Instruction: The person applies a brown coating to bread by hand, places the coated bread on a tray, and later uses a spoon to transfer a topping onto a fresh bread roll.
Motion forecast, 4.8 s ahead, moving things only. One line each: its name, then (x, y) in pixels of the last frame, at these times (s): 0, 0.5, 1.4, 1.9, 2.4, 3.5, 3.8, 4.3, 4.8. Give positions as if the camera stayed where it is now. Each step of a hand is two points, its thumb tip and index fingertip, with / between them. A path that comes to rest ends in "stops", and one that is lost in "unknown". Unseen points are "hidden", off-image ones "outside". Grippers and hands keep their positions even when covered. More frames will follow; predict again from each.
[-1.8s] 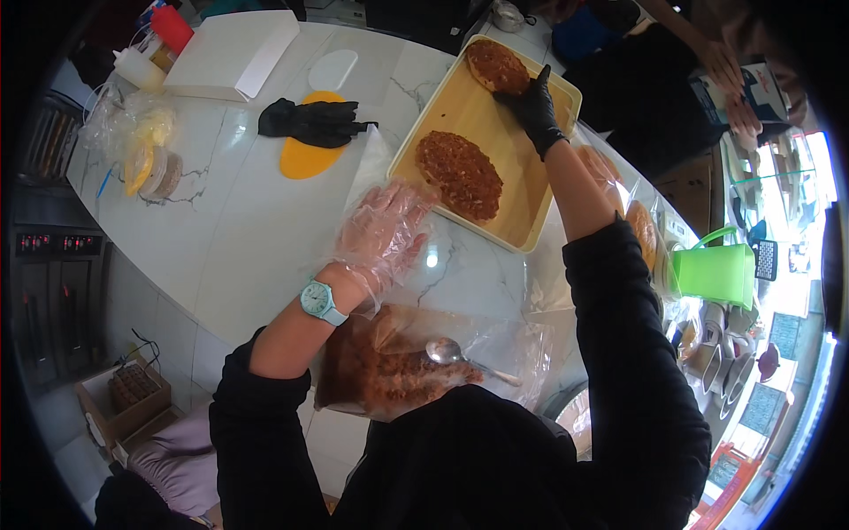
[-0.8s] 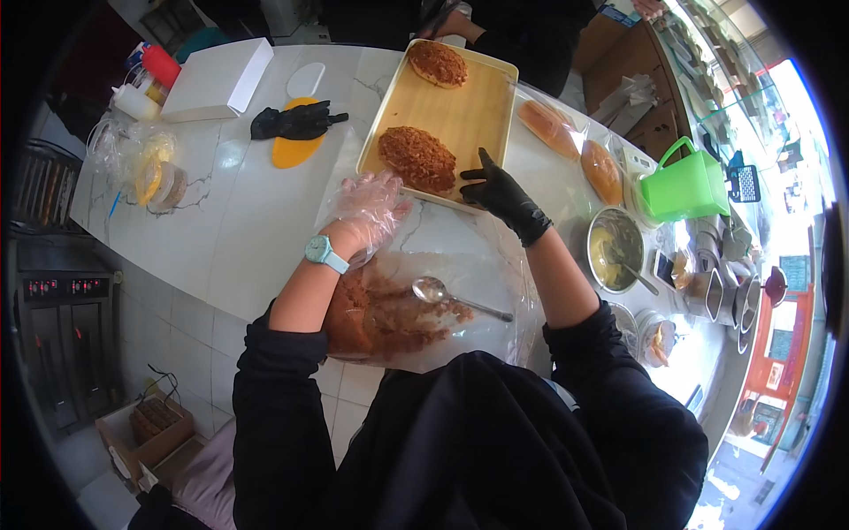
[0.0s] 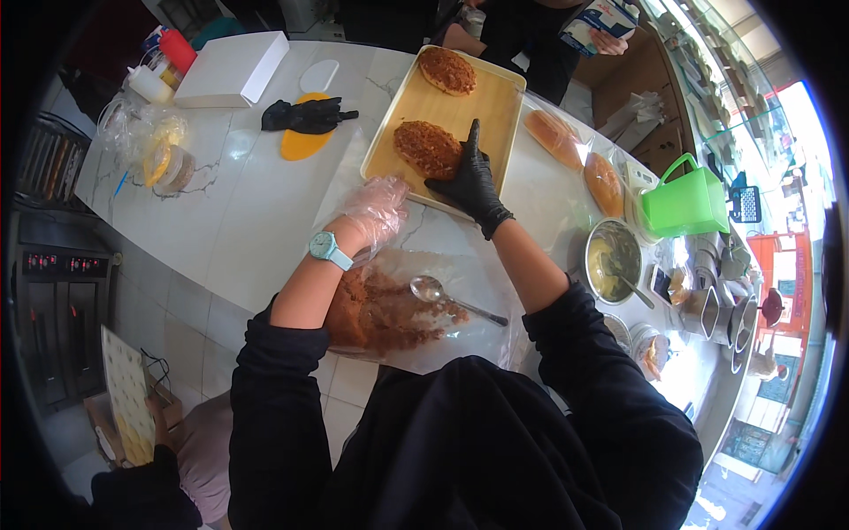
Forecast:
oval bun with brown coating: (428, 148) (432, 123) (446, 130) stops
clear disposable plastic glove: (377, 212) (373, 235) (349, 218) (527, 292) (583, 379) (691, 352) (708, 327) (706, 341) (724, 342)
left hand: (404, 207)/(403, 186) (399, 228)/(401, 203) (375, 217)/(390, 193) (559, 245)/(589, 256) (616, 342)/(634, 354) (638, 407)/(649, 384) (656, 420)/(661, 411) (668, 476)/(679, 461) (691, 467)/(701, 448)
right hand: (430, 181)/(484, 118) (432, 148)/(485, 97) (442, 169)/(505, 110) (607, 365)/(612, 351) (637, 362)/(635, 348) (744, 358)/(740, 353) (752, 349)/(747, 343) (750, 351)/(744, 349) (760, 343)/(757, 342)

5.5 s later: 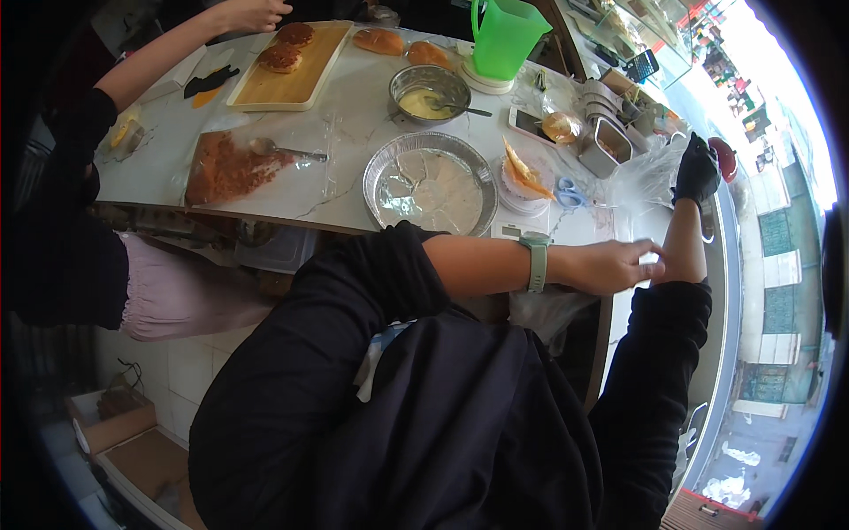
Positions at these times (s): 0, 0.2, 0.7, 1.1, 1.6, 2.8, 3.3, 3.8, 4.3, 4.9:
plain golden bread roll: (430, 56) (430, 56) (430, 56) (425, 60) (432, 51) (455, 196) (441, 205) stops
clear plastic bread wrapper: (427, 54) (427, 54) (427, 54) (426, 59) (433, 51) (468, 180) (347, 96) (352, 114) (349, 116) (352, 98)
clear disposable plastic glove: (646, 179) (660, 165) (652, 319) (568, 436) (569, 461) (647, 321) (651, 343) (659, 298) (620, 302) (616, 316)
left hand: (660, 264)/(656, 244) (642, 299)/(651, 271) (426, 40)/(426, 48) (408, 61)/(449, 43) (418, 57)/(446, 36) (428, 157)/(486, 138) (313, 96)/(344, 51) (337, 113)/(356, 69) (326, 83)/(337, 72) (360, 80)/(355, 73)
right hand: (694, 135)/(697, 143) (710, 146)/(712, 148) (680, 400)/(698, 388) (581, 496)/(605, 499) (585, 476)/(613, 492) (699, 358)/(699, 354) (686, 369)/(697, 361) (705, 326)/(722, 304) (697, 344)/(719, 325) (686, 370)/(708, 347)

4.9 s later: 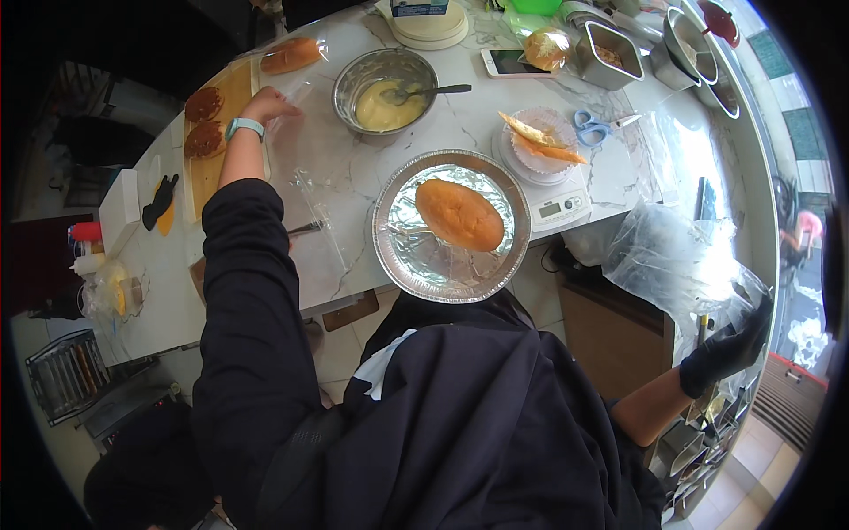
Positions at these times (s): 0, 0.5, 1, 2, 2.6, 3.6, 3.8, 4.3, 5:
clear plastic bread wrapper: (300, 130) (297, 111) (228, 34) outside hidden hidden hidden hidden hidden
clear disposable plastic glove: (677, 262) (685, 268) (670, 280) (693, 290) (731, 283) (626, 357) (603, 358) (582, 349) (520, 367)
left hand: (295, 107)/(285, 102) (294, 105)/(292, 99) (208, 52)/(207, 45) outside outside (574, 372)/(616, 336) (565, 372)/(584, 321) (527, 367)/(557, 320) (466, 388)/(491, 333)
right hand: (751, 312)/(769, 290) (743, 316)/(757, 300) (736, 335)/(751, 322) (750, 324)/(750, 314) (761, 306)/(760, 298) (703, 334)/(717, 317) (572, 389)/(587, 378) (562, 402)/(561, 400) (536, 400)/(536, 392)

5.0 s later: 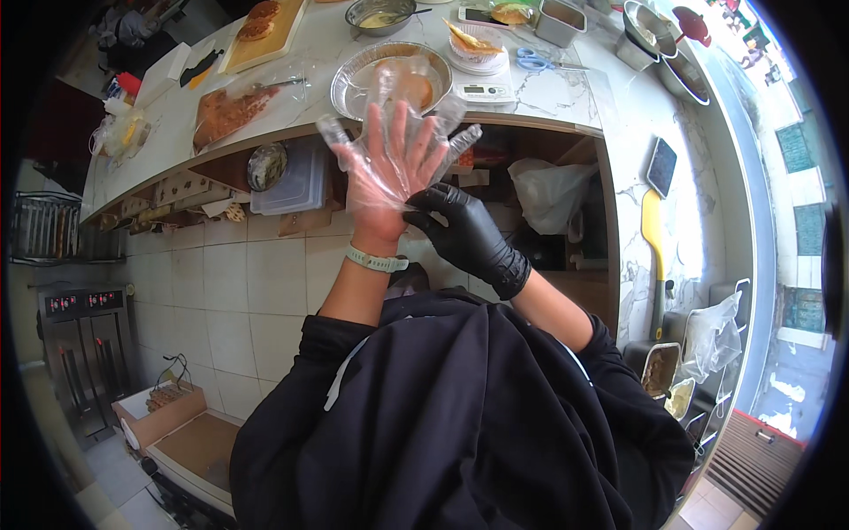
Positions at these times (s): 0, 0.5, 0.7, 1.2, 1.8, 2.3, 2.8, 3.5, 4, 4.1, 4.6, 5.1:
clear disposable plastic glove: (395, 143) (382, 160) (359, 180) (260, 178) (241, 171) (275, 167) (281, 164) (303, 148) (282, 170) (282, 167) (282, 175) (270, 179)
thin bread scraps: (474, 41) (474, 41) (474, 41) (474, 41) (473, 47) (464, 48) (458, 40) (480, 29) (469, 47) (470, 44) (560, 94) (560, 94)
left hand: (340, 140)/(376, 102) (319, 131)/(378, 86) (317, 144)/(355, 121) (230, 153)/(258, 137) (232, 134)/(250, 129) (267, 126)/(284, 123) (270, 126)/(285, 119) (295, 106)/(312, 102) (267, 130)/(282, 124) (266, 129)/(281, 122) (264, 139)/(280, 132) (257, 143)/(272, 134)
right hand: (415, 214)/(415, 200) (391, 237)/(386, 227) (390, 239)/(385, 232) (439, 73)/(437, 71) (486, 66)/(486, 48) (482, 59)/(478, 53) (476, 51)/(474, 48) (487, 41)/(491, 38) (481, 55)/(482, 46) (481, 52)/(483, 46) (508, 24)/(513, 23) (503, 47)/(508, 52)

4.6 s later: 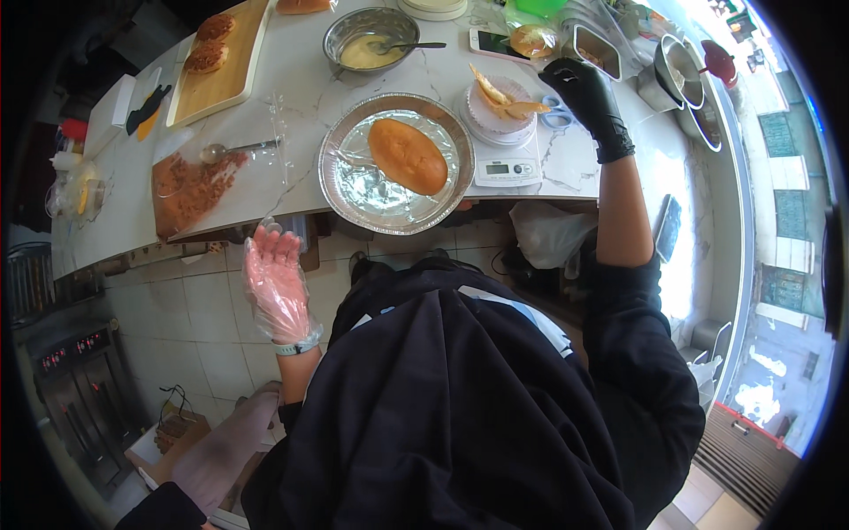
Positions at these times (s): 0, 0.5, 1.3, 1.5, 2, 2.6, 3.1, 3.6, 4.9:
plain golden bread roll: (407, 155) (407, 155) (407, 155) (407, 155) (407, 155) (392, 149) (351, 152) (243, 190) (171, 232)
clear disposable plastic glove: (279, 284) (265, 286) (283, 258) (285, 253) (307, 242) (353, 199) (328, 223) (246, 252) (195, 276)
round aluminium foil pan: (395, 163) (395, 163) (395, 163) (395, 163) (395, 163) (395, 163) (403, 158) (437, 142) (508, 96)
white fluted paper cup: (500, 103) (500, 104) (584, 162) stops
left hand: (246, 242)/(262, 224) (237, 243)/(253, 225) (272, 204)/(290, 194) (275, 199)/(293, 189) (309, 184)/(327, 174) (362, 131)/(385, 124) (327, 142)/(358, 126) (198, 199)/(230, 161) (150, 256)/(169, 197)
right hand: (544, 73)/(548, 69) (527, 90)/(528, 93) (610, 164)/(612, 165) (619, 161)/(623, 164) (438, 147)/(447, 123) (408, 152)/(410, 147) (405, 145)/(393, 138) (462, 238)/(450, 222) (483, 186)/(491, 170)

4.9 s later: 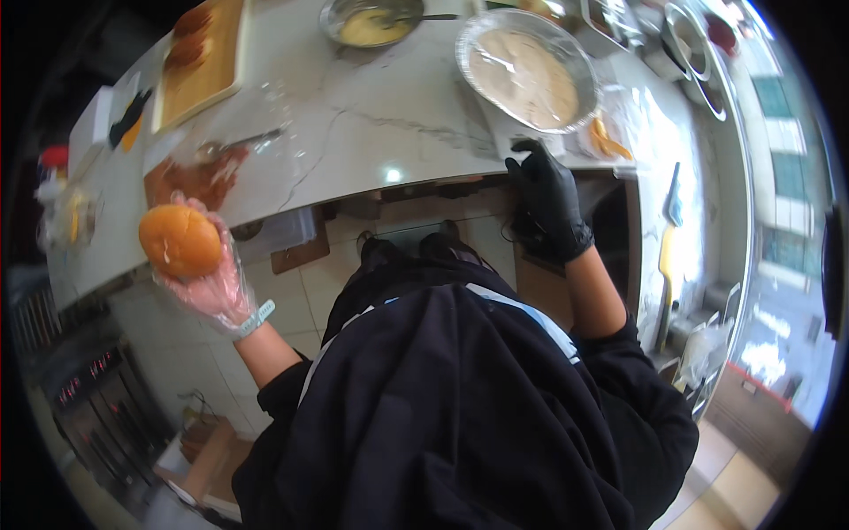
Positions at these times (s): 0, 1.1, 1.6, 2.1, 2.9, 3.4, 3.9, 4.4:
plain golden bread roll: (180, 241) (147, 236) (171, 209) (191, 175) (192, 166) (192, 169) (192, 171) (188, 175)
clear disposable plastic glove: (212, 285) (163, 272) (193, 250) (216, 218) (210, 210) (211, 213) stops
metal spoon: (235, 143) (238, 157) (275, 130) (308, 158) (422, 159) (497, 173) (579, 110) (573, 124)
clear zip bag of brown topping: (219, 162) (214, 181) (262, 156) (313, 146) (328, 138) stops
left hand: (160, 272)/(172, 203) (126, 243)/(144, 210) (143, 225)/(161, 181) (157, 199)/(179, 149) (157, 186)/(179, 139) (158, 191)/(180, 142) (159, 194)/(182, 145) (156, 197)/(178, 150)
right hand: (510, 163)/(516, 147) (287, 138)/(280, 133) (325, 114)/(314, 107) (356, 153)/(340, 151) (474, 163)/(470, 169) (546, 191)/(539, 195) (602, 141)/(596, 144) (617, 163)/(613, 157)

